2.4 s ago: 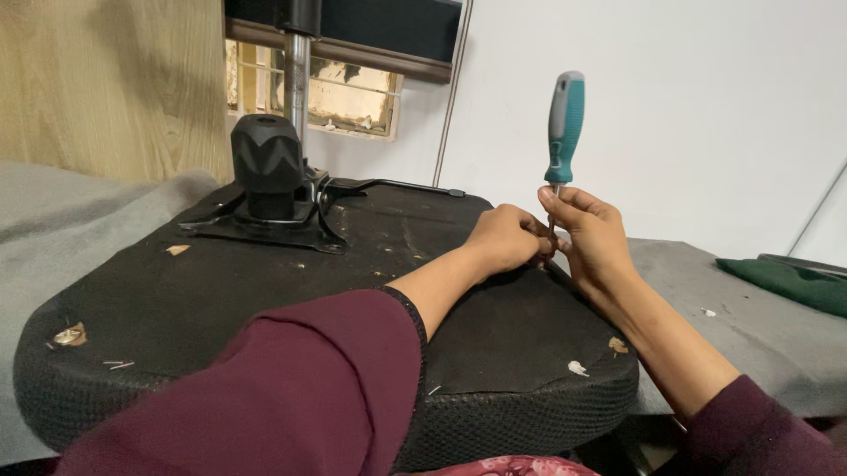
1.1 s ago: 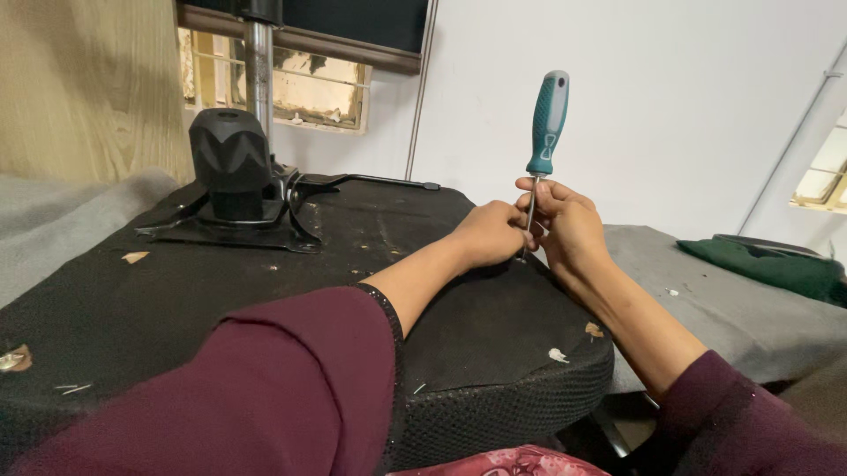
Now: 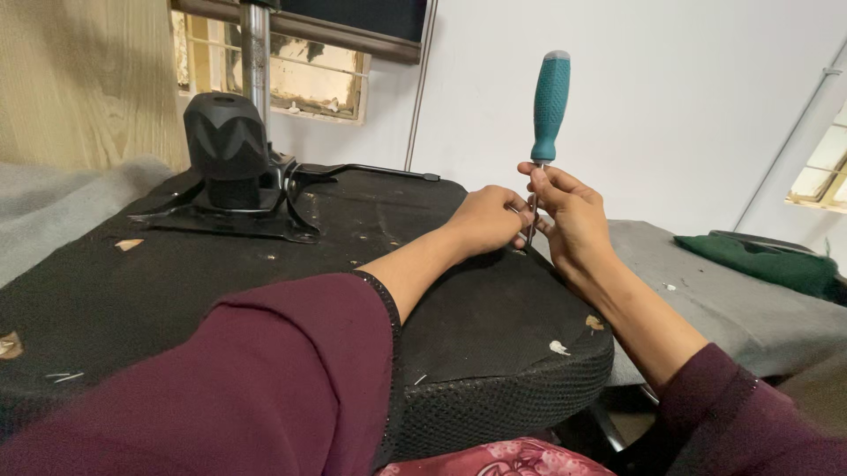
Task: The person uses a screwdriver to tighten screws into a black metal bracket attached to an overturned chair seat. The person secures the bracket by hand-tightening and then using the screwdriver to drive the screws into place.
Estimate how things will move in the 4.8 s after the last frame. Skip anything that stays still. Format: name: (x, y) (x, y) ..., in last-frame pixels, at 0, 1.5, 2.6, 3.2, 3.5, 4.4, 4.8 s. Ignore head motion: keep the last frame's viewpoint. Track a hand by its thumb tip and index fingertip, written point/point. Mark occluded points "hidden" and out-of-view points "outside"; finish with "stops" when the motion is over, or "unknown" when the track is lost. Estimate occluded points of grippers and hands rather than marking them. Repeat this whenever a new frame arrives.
left hand: (529, 216)/(527, 220) (525, 228)/(522, 221) (528, 241)/(524, 232) (532, 231)/(514, 242) (516, 243)/(514, 243) (517, 235)/(509, 239) (510, 240)/(504, 235)
right hand: (536, 172)/(521, 174) (533, 172)/(521, 175) (528, 180)/(528, 183) (546, 174)/(531, 177) (543, 172)/(531, 175) (548, 175)/(531, 180) (553, 178)/(539, 184)

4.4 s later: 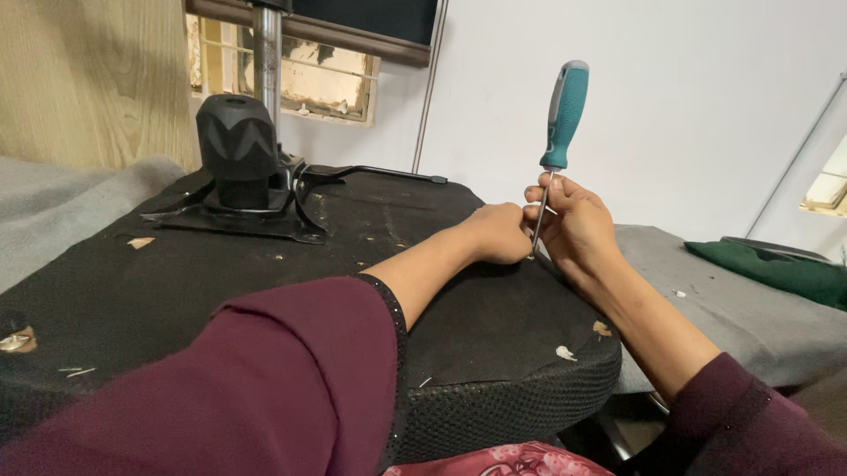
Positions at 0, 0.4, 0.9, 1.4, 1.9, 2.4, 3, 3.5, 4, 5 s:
teal and grey screwdriver: (556, 153) (566, 160) (577, 155) (586, 157) (565, 174) (561, 165) (567, 175) (567, 165) (565, 162) (541, 153)
left hand: (525, 239)/(517, 243) (518, 244)/(513, 238) (519, 250)/(509, 237) (530, 248)/(510, 233) (544, 229)/(516, 235) (548, 228)/(507, 229) (528, 247)/(514, 247) (534, 250)/(523, 247) (528, 256)/(523, 246) (519, 249)/(508, 240)
right hand: (557, 179)/(541, 184) (563, 183)/(549, 189) (571, 176)/(558, 181) (578, 180)/(565, 183) (561, 199)/(551, 199) (555, 188)/(547, 190) (563, 205)/(557, 199) (569, 187)/(556, 194) (566, 180)/(551, 189) (547, 169)/(532, 186)

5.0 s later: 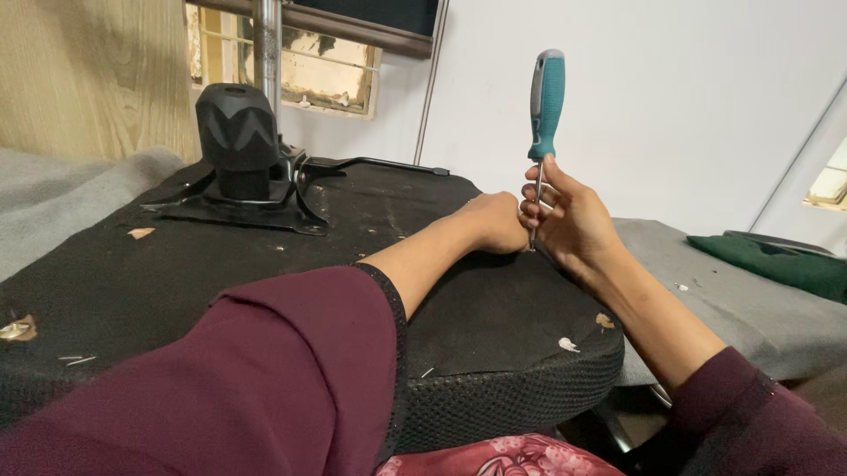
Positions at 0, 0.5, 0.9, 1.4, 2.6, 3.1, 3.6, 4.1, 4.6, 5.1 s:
teal and grey screwdriver: (543, 144) (538, 146) (567, 148) (550, 145) (585, 150) (581, 153) (589, 154) stops
left hand: (520, 242)/(509, 233) (524, 236)/(518, 234) (534, 248)/(532, 244) (537, 250)/(534, 246) (539, 247)/(527, 253) (531, 251)/(530, 246) (524, 243)/(513, 236) (527, 248)/(513, 235) (517, 245)/(513, 235) (520, 240)/(525, 233)
right hand: (549, 160)/(533, 178) (542, 178)/(531, 179) (545, 178)/(539, 172) (550, 170)/(535, 175) (602, 155)/(560, 164) (598, 154)/(558, 170) (604, 162)/(568, 172) (614, 163)/(574, 176) (610, 162)/(574, 176) (610, 160)/(580, 172)

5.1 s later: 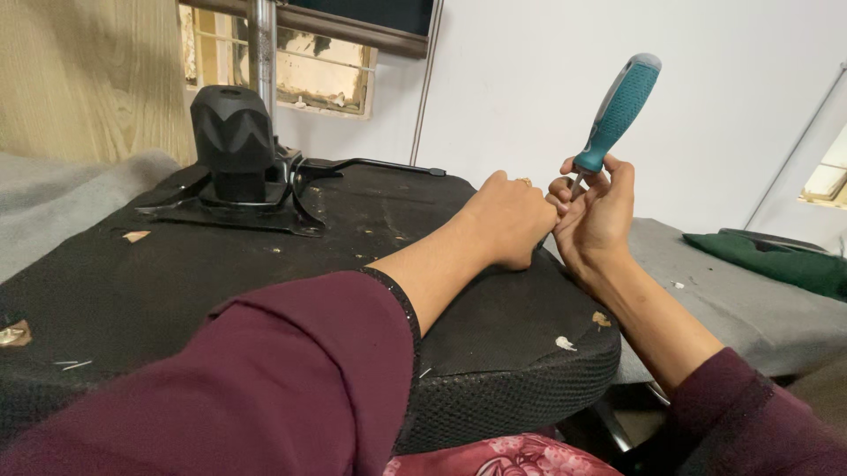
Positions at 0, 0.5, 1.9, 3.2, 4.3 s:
teal and grey screwdriver: (592, 155) (596, 155) (586, 149) (553, 146) (561, 147)
right hand: (609, 160)/(579, 172) (611, 160)/(574, 176) (610, 150)/(574, 176) (580, 145)/(542, 177) (536, 172)/(523, 171)

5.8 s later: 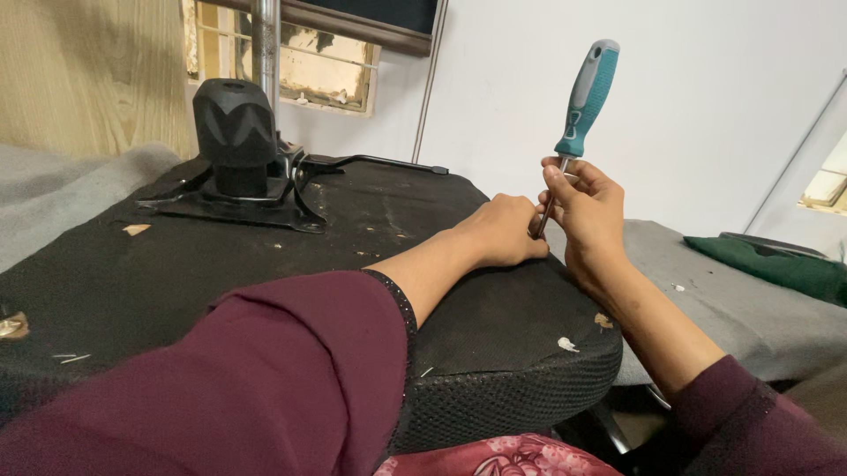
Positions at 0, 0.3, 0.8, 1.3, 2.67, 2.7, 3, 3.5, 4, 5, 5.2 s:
teal and grey screwdriver: (572, 140) (563, 138) (562, 147) (544, 145) (558, 143) (558, 143) (560, 144) (560, 146) (564, 147) (566, 146) (574, 151)
right hand: (548, 168)/(543, 165) (550, 168)/(550, 175) (555, 174)/(537, 181) (535, 176)/(536, 182) (547, 171)/(534, 174) (549, 170)/(533, 174) (536, 173)/(537, 178) (538, 170)/(542, 180) (546, 168)/(536, 173) (555, 173)/(542, 169) (549, 168)/(550, 177)

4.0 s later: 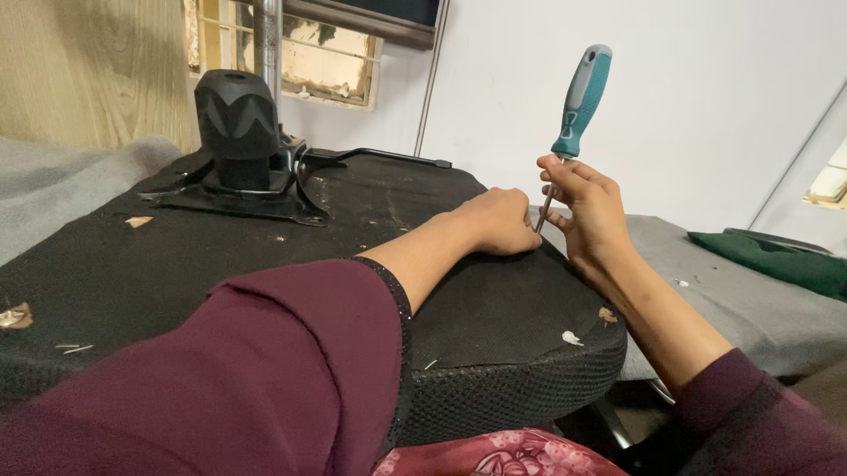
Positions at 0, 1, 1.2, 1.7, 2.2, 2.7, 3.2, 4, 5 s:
teal and grey screwdriver: (568, 140) (570, 139) (578, 144) (580, 144) (594, 141) (595, 143) (639, 152) (642, 159) (592, 201)
left hand: (534, 245)/(520, 237) (533, 243)/(519, 233) (532, 243)/(517, 233) (538, 225)/(536, 223) (546, 232)/(535, 222) (549, 235)/(536, 227) (531, 241)/(529, 244) (529, 232)/(534, 225) (544, 201)/(534, 197)
right hand: (550, 161)/(540, 166) (559, 166)/(546, 162) (553, 161)/(554, 170) (568, 160)/(568, 151) (592, 142)/(568, 142) (574, 145)/(564, 141) (621, 137)/(608, 156) (625, 140)/(615, 160) (557, 218)/(555, 208)

